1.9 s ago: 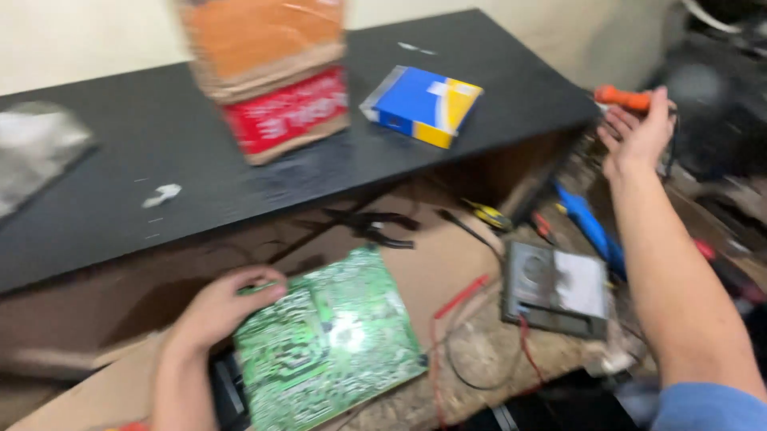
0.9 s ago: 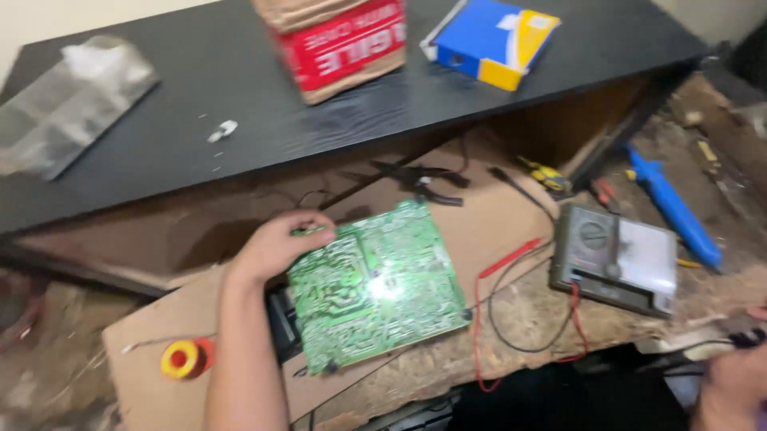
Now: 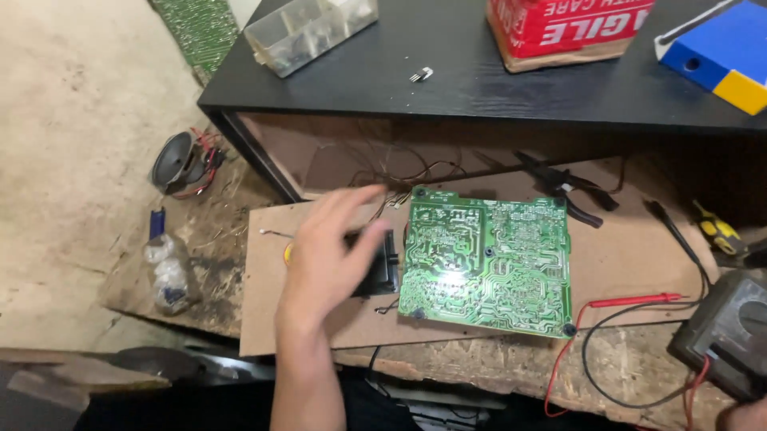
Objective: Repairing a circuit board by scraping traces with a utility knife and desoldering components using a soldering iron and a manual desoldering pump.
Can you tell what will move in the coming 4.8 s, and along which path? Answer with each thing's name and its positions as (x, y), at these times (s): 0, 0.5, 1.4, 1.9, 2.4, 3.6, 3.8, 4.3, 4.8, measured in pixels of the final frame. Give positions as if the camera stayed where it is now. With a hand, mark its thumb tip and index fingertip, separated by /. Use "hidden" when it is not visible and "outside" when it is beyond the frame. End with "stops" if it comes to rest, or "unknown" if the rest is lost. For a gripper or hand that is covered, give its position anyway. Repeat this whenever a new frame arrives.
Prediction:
orange soldering iron: outside outside (603, 421) (603, 404) (647, 418) (595, 386) (613, 364) (631, 333) (611, 356)
red and yellow solder spool: (289, 254) (295, 254) outside (496, 390) (446, 307) (448, 292) stops
left hand: (384, 224)/(386, 189) (310, 265)/(297, 240) outside (523, 411)/(503, 379) (460, 314)/(446, 298) (450, 306)/(450, 279) (453, 307)/(453, 281) stops
right hand: (751, 359)/(766, 351) outside outside (581, 427)/outside outside/(672, 423) (612, 401)/(619, 383) (643, 372)/(639, 354) (665, 326)/(655, 320) (631, 360)/(634, 349)

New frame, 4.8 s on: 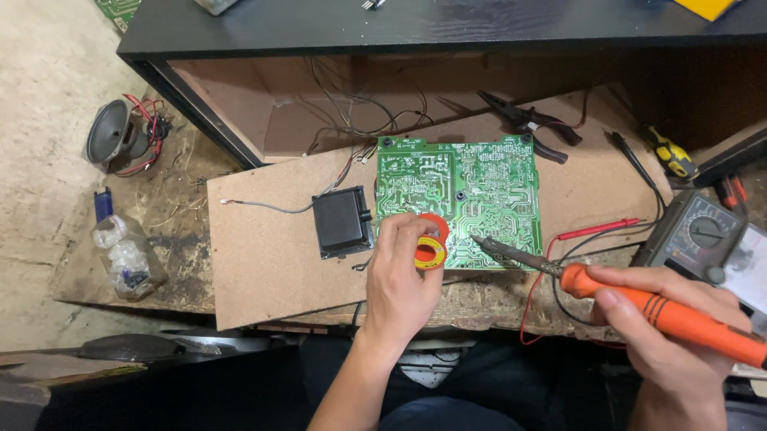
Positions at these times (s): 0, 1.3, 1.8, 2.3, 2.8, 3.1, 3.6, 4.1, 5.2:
orange soldering iron: (582, 280) (580, 279) outside outside outside outside (507, 337) (608, 251) (597, 254)
red and yellow solder spool: (429, 243) (441, 240) (248, 226) (261, 221) stops
blue and yellow desoldering pump: outside outside outside outside (646, 348) (539, 389) (453, 385) (342, 236) (339, 227)
left hand: (433, 256)/(431, 228) (437, 252)/(440, 223) (271, 216)/(233, 212) (307, 254)/(272, 240) (715, 379)/(701, 360) (535, 406)/(547, 373) (510, 379)/(500, 385) (330, 255)/(377, 203) (330, 272)/(343, 193)
right hand: (601, 281)/(604, 270) (600, 279)/(598, 263) outside outside outside outside (552, 416)/(509, 374) (644, 256)/(631, 237) (625, 243)/(617, 235)

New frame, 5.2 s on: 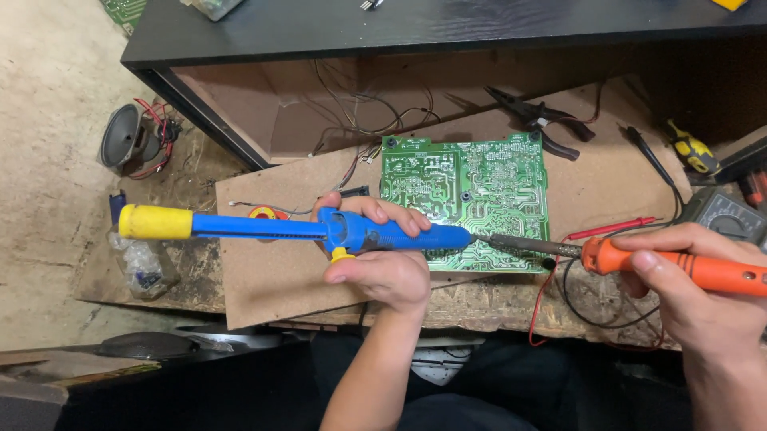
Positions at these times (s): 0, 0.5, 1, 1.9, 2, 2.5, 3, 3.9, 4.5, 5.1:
orange soldering iron: (605, 256) (604, 256) (625, 242) (615, 252) (613, 259) (605, 266) (608, 248) (683, 227) (520, 311) (592, 285)
blue and yellow desoldering pump: (339, 231) (348, 252) (486, 364) (421, 322) (323, 268) (313, 236) (329, 232) (338, 295) (506, 390) (299, 239)
left hand: (327, 280)/(341, 197) (352, 283)/(360, 220) (496, 376)/(488, 341) (444, 356)/(431, 302) (359, 347)/(351, 250) (292, 287)/(315, 203) (313, 276)/(330, 201) (371, 344)/(371, 271) (493, 377)/(499, 343) (274, 291)/(333, 206)
right hand: (634, 246)/(626, 237) (635, 246)/(627, 239) (705, 280)/(648, 235) (650, 275)/(637, 234) (655, 266)/(637, 243) (642, 267)/(627, 247) (643, 240)/(624, 229) outside/(714, 220) (588, 372)/(544, 325) (628, 297)/(614, 269)

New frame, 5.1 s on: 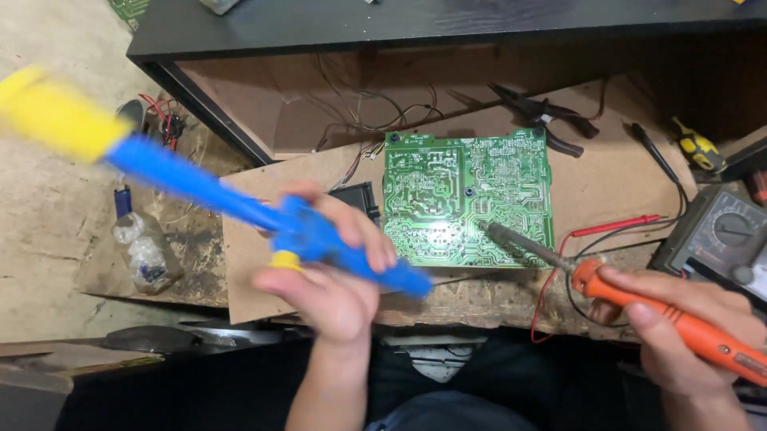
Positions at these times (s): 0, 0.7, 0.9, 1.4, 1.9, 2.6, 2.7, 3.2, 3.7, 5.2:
orange soldering iron: (593, 279) (586, 281) (583, 279) (589, 281) (590, 279) (623, 234) (580, 260) (620, 256) (578, 289) (636, 284)
blue and yellow desoldering pump: (300, 230) (335, 212) (334, 214) (336, 219) (342, 230) (481, 364) (481, 369) (441, 326) (320, 197) (304, 227)
left hand: (274, 279)/(333, 196) (318, 256)/(337, 178) (319, 256)/(340, 181) (321, 263)/(343, 186) (337, 266)/(353, 195) (474, 380)/(481, 345) (476, 385)/(481, 353) (458, 370)/(449, 303) (294, 241)/(325, 157) (291, 264)/(315, 195)
right hand: (630, 290)/(616, 262) (620, 290)/(603, 264) (618, 289)/(601, 263) (618, 288)/(602, 270) (620, 287)/(602, 267) (708, 283)/(645, 233) (632, 309)/(583, 269) (644, 298)/(631, 253) (607, 308)/(592, 279) (693, 317)/(657, 268)

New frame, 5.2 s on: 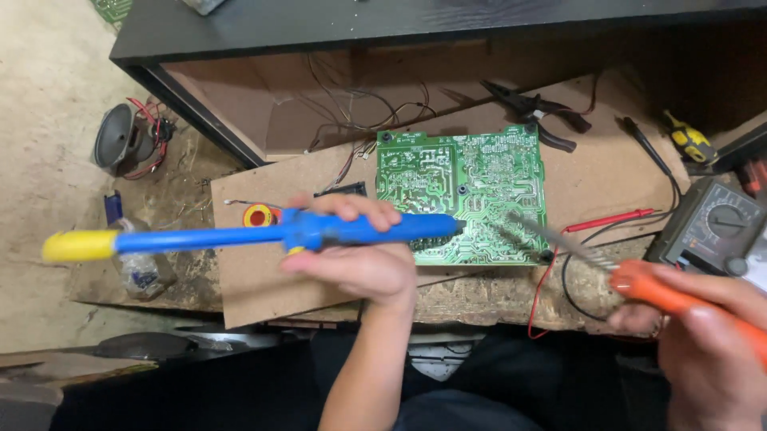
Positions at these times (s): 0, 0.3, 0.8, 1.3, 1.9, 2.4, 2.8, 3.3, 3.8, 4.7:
orange soldering iron: (633, 280) (569, 279) (706, 297) (683, 214) (622, 308) (579, 306) (582, 295) (571, 295) (573, 291) (649, 215)
red and yellow solder spool: (261, 218) (261, 218) (265, 217) (284, 225) (531, 335) (466, 319) (418, 247) (418, 245) (428, 246) (267, 228)
blue and yellow desoldering pump: (297, 230) (354, 299) (695, 143) (602, 135) (594, 138) stops
left hand: (283, 269)/(307, 197) (326, 348)/(367, 259) (281, 224)/(253, 198) (306, 232)/(271, 210) (549, 351)/(525, 297) (497, 314)/(465, 292) (432, 244)/(414, 226) (427, 242)/(411, 225) (434, 240)/(420, 224) (288, 222)/(250, 221)
right hand: (691, 312)/(654, 263) (560, 360)/(569, 309) (693, 266)/(722, 247) (650, 225)/(673, 199) (595, 353)/(610, 333) (564, 343)/(574, 333) (610, 313)/(606, 290) (596, 311)/(592, 287) (604, 298)/(597, 282) (607, 244)/(620, 226)

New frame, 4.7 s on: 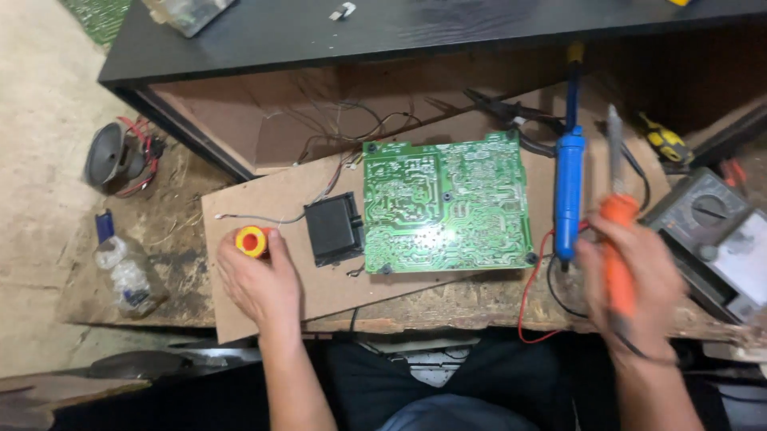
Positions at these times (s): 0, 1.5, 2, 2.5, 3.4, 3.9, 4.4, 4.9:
orange soldering iron: (618, 214) (567, 347) (581, 268) (552, 285) (553, 279) (552, 275) (553, 272) (556, 251)
blue and yellow desoldering pump: (570, 142) (465, 392) (400, 353) (250, 222) (306, 214) (308, 223) (299, 247) (456, 365)
left hand: (275, 235)/(236, 235) (469, 405)/(459, 383) (414, 386)/(404, 332) (260, 208)/(256, 181) (274, 249)/(302, 185) (280, 261)/(308, 192) (272, 275)/(295, 215) (451, 383)/(454, 349)
right hand: (582, 244)/(593, 226) (594, 410)/(554, 381) (611, 326)/(590, 290) (575, 293)/(569, 270) (579, 277)/(571, 262) (581, 267)/(569, 257) (588, 272)/(577, 257) (641, 297)/(581, 250)

